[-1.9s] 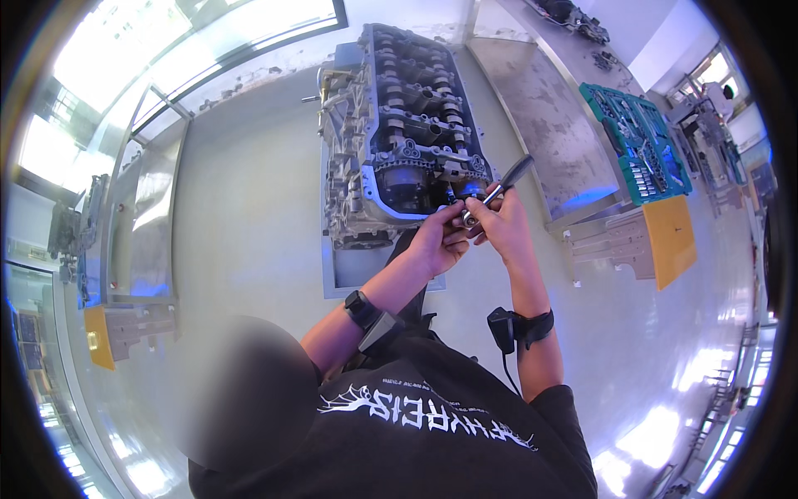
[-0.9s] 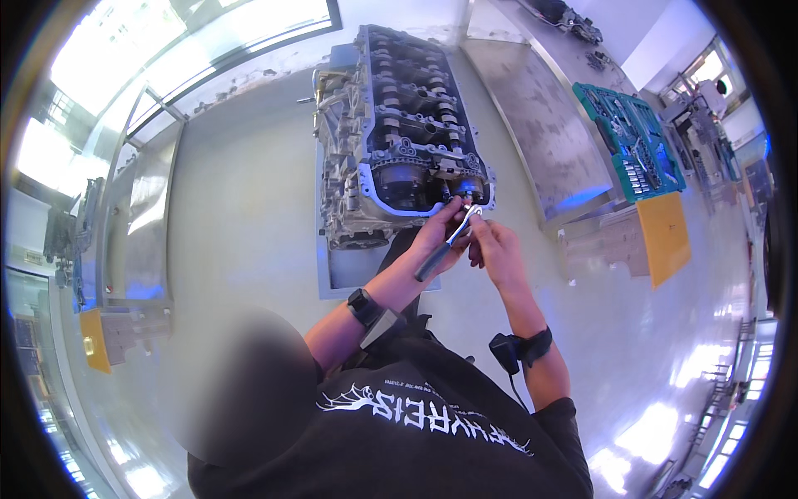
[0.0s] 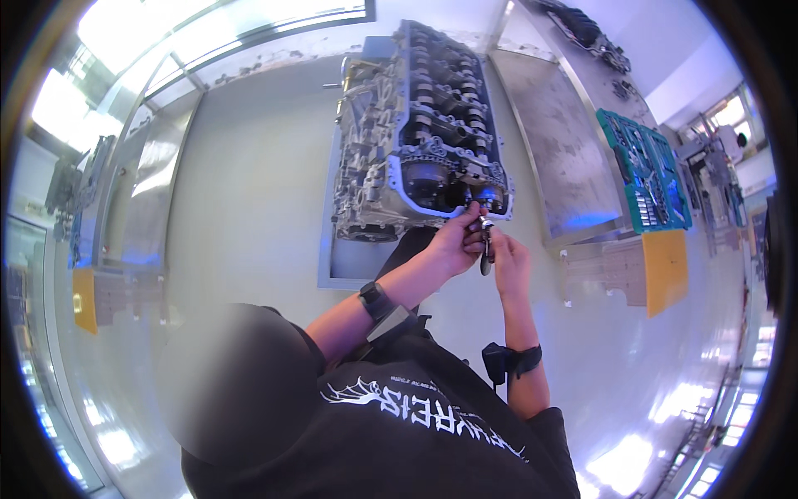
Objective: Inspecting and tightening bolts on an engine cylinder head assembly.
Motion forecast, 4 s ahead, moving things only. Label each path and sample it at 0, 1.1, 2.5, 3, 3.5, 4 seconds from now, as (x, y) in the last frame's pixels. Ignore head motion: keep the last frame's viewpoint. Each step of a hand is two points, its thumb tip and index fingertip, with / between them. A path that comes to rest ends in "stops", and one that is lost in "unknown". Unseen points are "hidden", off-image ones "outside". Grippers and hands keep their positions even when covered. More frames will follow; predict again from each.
chrome socket wrench with black handle: (486, 242) (501, 225) (502, 234) (538, 277) (511, 286) (407, 293)
left hand: (472, 196)/(482, 207) (480, 200)/(489, 207) (477, 196)/(488, 206) (476, 196)/(482, 208) (472, 210)/(479, 216) (404, 265)/(415, 269)
right hand: (495, 230)/(495, 249) (513, 210)/(495, 223) (512, 241)/(513, 236) (531, 268)/(533, 260) (500, 277)/(498, 268) (410, 291)/(409, 288)

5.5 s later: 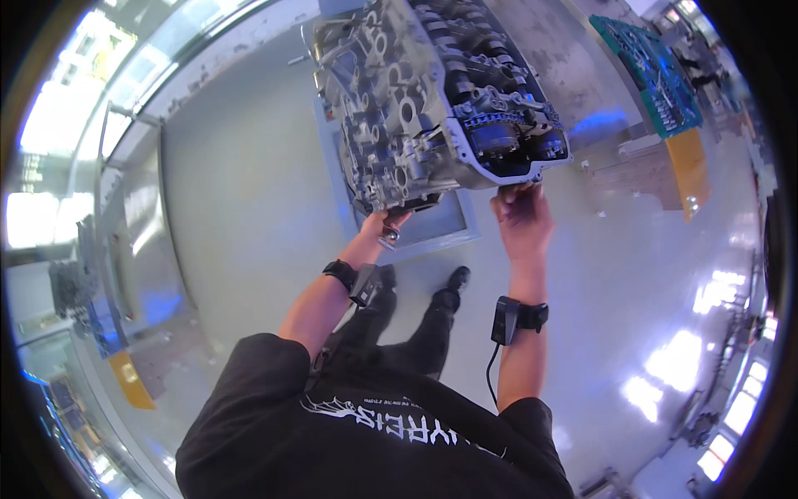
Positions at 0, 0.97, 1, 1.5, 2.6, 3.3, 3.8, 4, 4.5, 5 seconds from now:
chrome socket wrench with black handle: (390, 232) (333, 260) (330, 264) (323, 258) (391, 211) (391, 210) (383, 235) (359, 276) (351, 296) (345, 280)
left hand: (388, 213)/(399, 211) (350, 250)/(354, 261) (348, 253)/(350, 265) (337, 216)/(346, 222) (413, 190)/(399, 200) (414, 197)/(402, 198) (404, 212)/(398, 216) (376, 260)/(371, 274) (363, 288)/(361, 295) (357, 277)/(356, 281)
right hand: (530, 189)/(514, 196) (408, 213)/(408, 214) (408, 212)/(407, 214) (537, 169)/(526, 157) (555, 127)/(535, 113) (545, 131)/(533, 119) (560, 148)/(544, 139) (569, 183)/(570, 177) (538, 146)/(552, 131) (537, 148)/(559, 131)

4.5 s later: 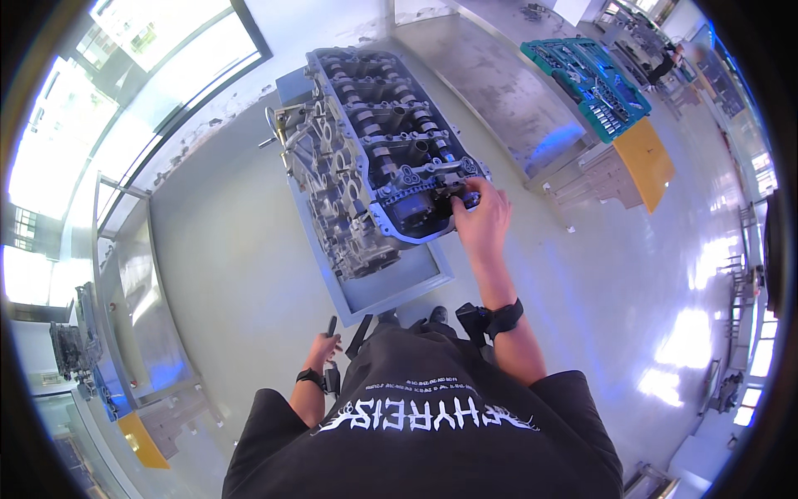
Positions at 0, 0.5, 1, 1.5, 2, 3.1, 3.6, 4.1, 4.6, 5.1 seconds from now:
chrome socket wrench with black handle: (329, 343) (323, 330) (308, 322) (312, 312) (285, 264) (287, 243) (286, 242) (288, 241) (291, 240) (320, 269)
left hand: (339, 335)/(339, 341) (333, 326)/(333, 330) (318, 318)/(319, 321) (314, 298)/(317, 303) (271, 244)/(287, 246) (264, 225)/(275, 224) (264, 223)/(276, 222) unknown
right hand: (460, 197)/(470, 182) (462, 198)/(478, 180) (465, 197)/(477, 178) (466, 195)/(475, 173) (473, 188)/(486, 171) (473, 191)/(484, 176) (474, 186)/(484, 173) (473, 186)/(483, 169) (461, 200)/(467, 183) (319, 292)/(314, 282)

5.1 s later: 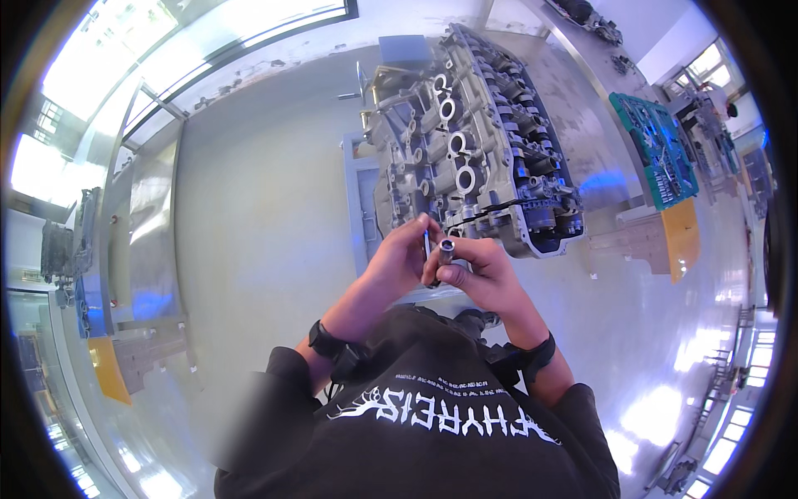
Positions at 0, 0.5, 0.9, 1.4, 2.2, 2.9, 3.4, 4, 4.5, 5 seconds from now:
chrome socket wrench with black handle: (429, 249) (445, 251) (458, 264) (503, 278) (531, 276) (536, 289) (576, 139) (547, 136) (551, 136) (568, 137)
left hand: (416, 210)/(434, 223) (428, 239)/(440, 219) (429, 223)/(441, 219) (452, 271)/(458, 254) (458, 305)/(464, 300) (469, 308)/(475, 309) (556, 141)/(561, 135) (525, 134)/(530, 132) (532, 142)/(536, 138) (533, 139)/(532, 136)
right hand: (434, 276)/(431, 263) (446, 243)/(440, 257) (455, 260)/(441, 244) (482, 269)/(478, 267) (500, 306)/(497, 296) (499, 321)/(497, 312) (578, 143)/(577, 135) (548, 139)/(551, 135) stops

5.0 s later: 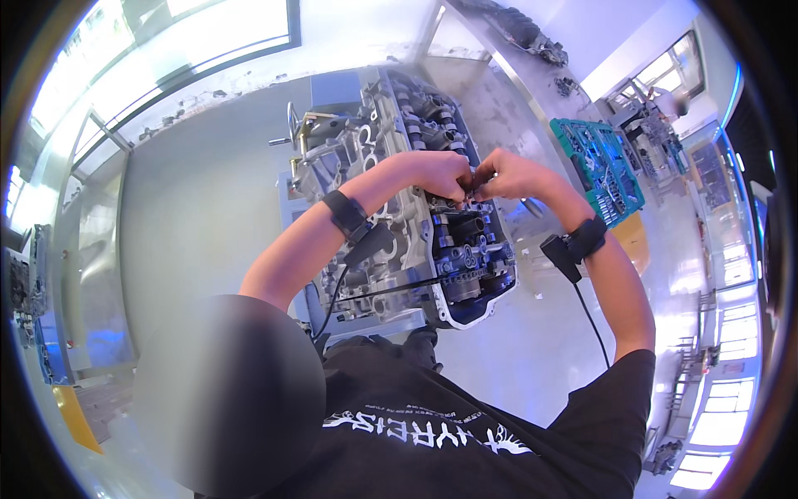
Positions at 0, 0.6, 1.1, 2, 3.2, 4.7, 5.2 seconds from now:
chrome socket wrench with black handle: (501, 192) (507, 215) (482, 190) (471, 195) (481, 178) (485, 179) (479, 176)
right hand: (480, 193)/(477, 189) (484, 173)/(487, 185) (481, 182)/(487, 183) (473, 186)/(476, 183) (486, 167)/(482, 165) (487, 174)/(486, 177) (484, 167)/(481, 171)

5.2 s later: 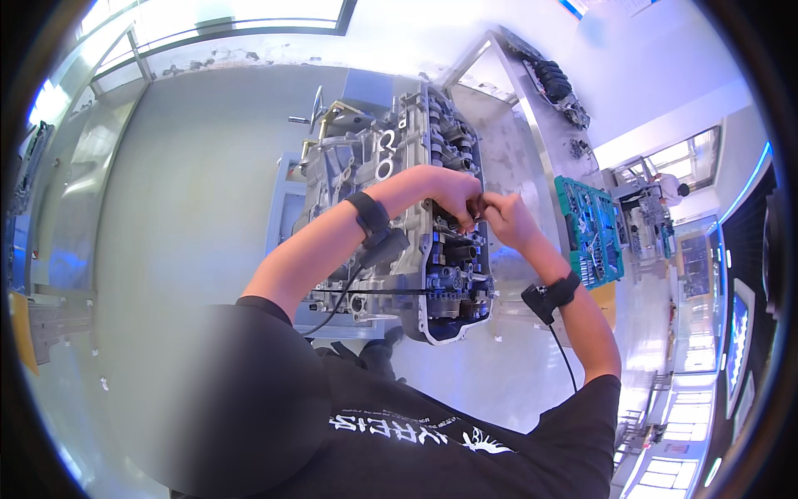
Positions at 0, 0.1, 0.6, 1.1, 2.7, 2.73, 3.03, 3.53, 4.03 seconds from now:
chrome socket wrench with black handle: (484, 207) (506, 229) (522, 243) (350, 341) (247, 307) (249, 303) (255, 322) (234, 339) (245, 335)
left hand: (468, 228)/(469, 220) (470, 228)/(468, 222) (496, 211)/(502, 208) (375, 332)/(362, 324) (256, 298)/(249, 312) (258, 298)/(250, 312) (263, 320)/(255, 330) (247, 327)/(243, 333) (251, 329)/(245, 341)
right hand: (490, 200)/(487, 204) (491, 199)/(487, 203) (507, 204)/(511, 195) (467, 346)/(468, 335) (460, 294)/(476, 295) stops

